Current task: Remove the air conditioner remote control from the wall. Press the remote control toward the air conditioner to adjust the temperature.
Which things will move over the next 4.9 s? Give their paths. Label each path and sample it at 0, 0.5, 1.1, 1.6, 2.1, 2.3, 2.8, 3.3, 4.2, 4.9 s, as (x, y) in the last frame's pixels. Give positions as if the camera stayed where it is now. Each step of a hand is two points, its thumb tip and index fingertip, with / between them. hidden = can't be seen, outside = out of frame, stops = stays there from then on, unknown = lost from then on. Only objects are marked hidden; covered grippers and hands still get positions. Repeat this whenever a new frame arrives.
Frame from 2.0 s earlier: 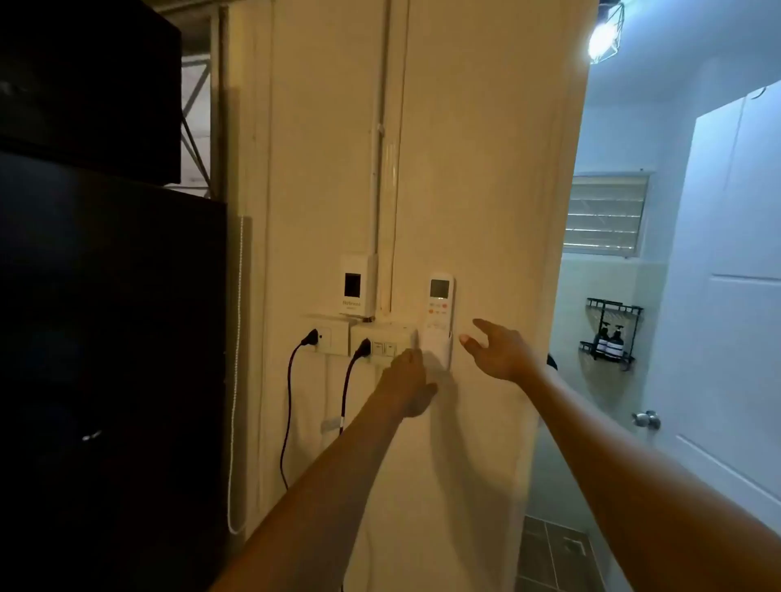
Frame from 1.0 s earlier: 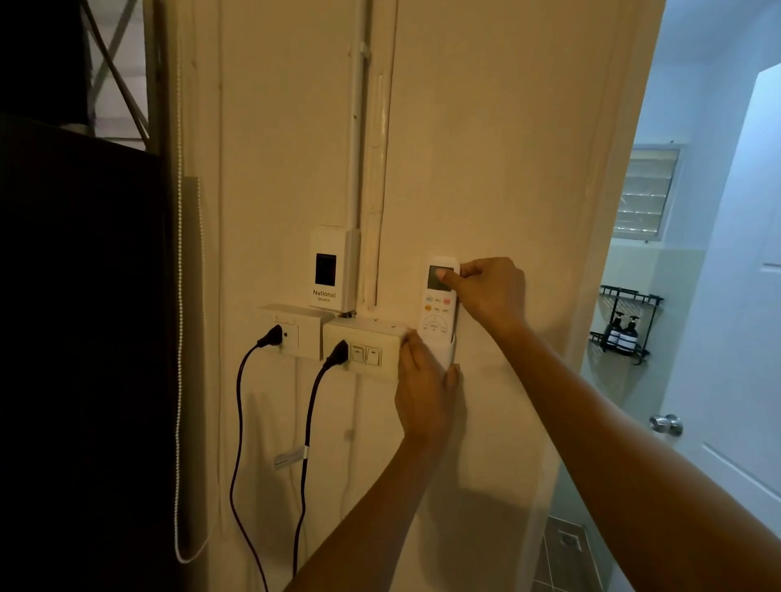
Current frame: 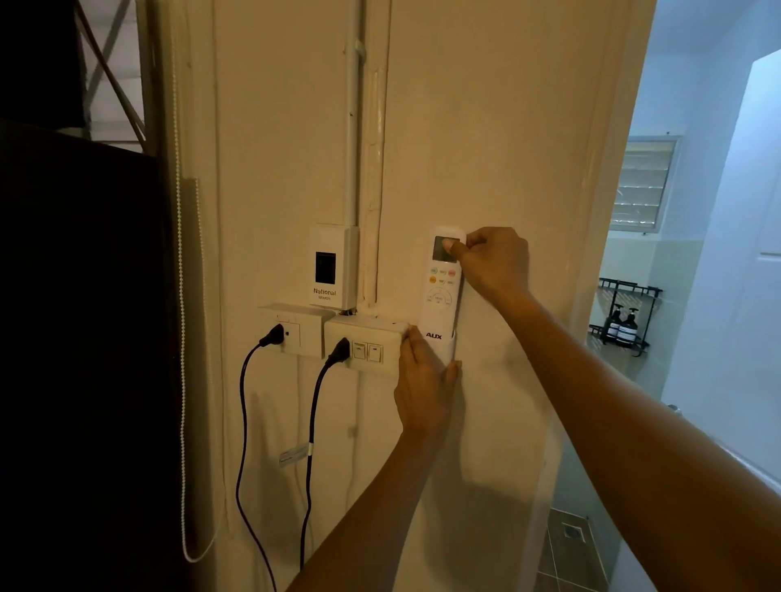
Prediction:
white AUX air conditioner remote: (441, 288) (467, 274) (463, 336) (438, 351) (353, 390) (287, 394) outside hidden hidden hidden
left hand: (457, 358)/(412, 327) (458, 361)/(414, 326) (439, 325)/(442, 326) (429, 339)/(437, 342) (336, 368)/(353, 374) (256, 374)/(279, 382) unknown
right hand: (447, 239)/(456, 256) (476, 219)/(488, 232) (460, 279)/(473, 290) (438, 286)/(445, 292) (362, 335)/(362, 323) (311, 377)/(307, 356) outside unknown

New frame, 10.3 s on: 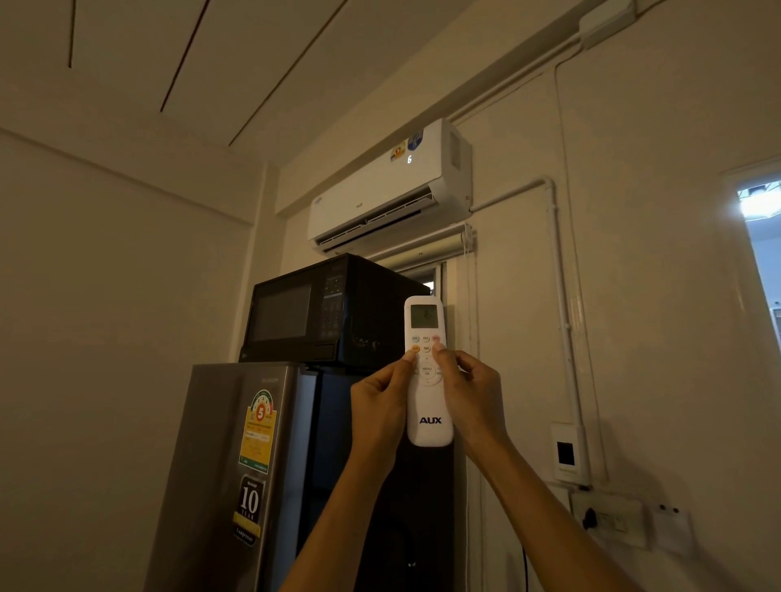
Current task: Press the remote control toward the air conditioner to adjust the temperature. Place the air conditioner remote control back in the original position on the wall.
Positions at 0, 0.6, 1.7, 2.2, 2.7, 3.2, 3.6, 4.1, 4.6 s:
white AUX air conditioner remote: (427, 370) (426, 371) (426, 382) (449, 450) (517, 538) (617, 535) (670, 532) (688, 496) (679, 462)
left hand: (411, 358)/(422, 360) (412, 360)/(420, 361) (410, 371)/(420, 371) (432, 442)/(444, 439) (500, 529)/(508, 522) (604, 528)/(611, 518) (655, 524)/(661, 520) (667, 513)/(664, 504) (698, 535)/(643, 505)
right hand: (436, 347)/(436, 354) (436, 349)/(434, 356) (436, 358)/(434, 364) (458, 428)/(458, 437) (526, 519)/(518, 515) (626, 524)/(615, 521) (681, 527)/(668, 518) (697, 491)/(689, 489) (688, 462)/(688, 461)

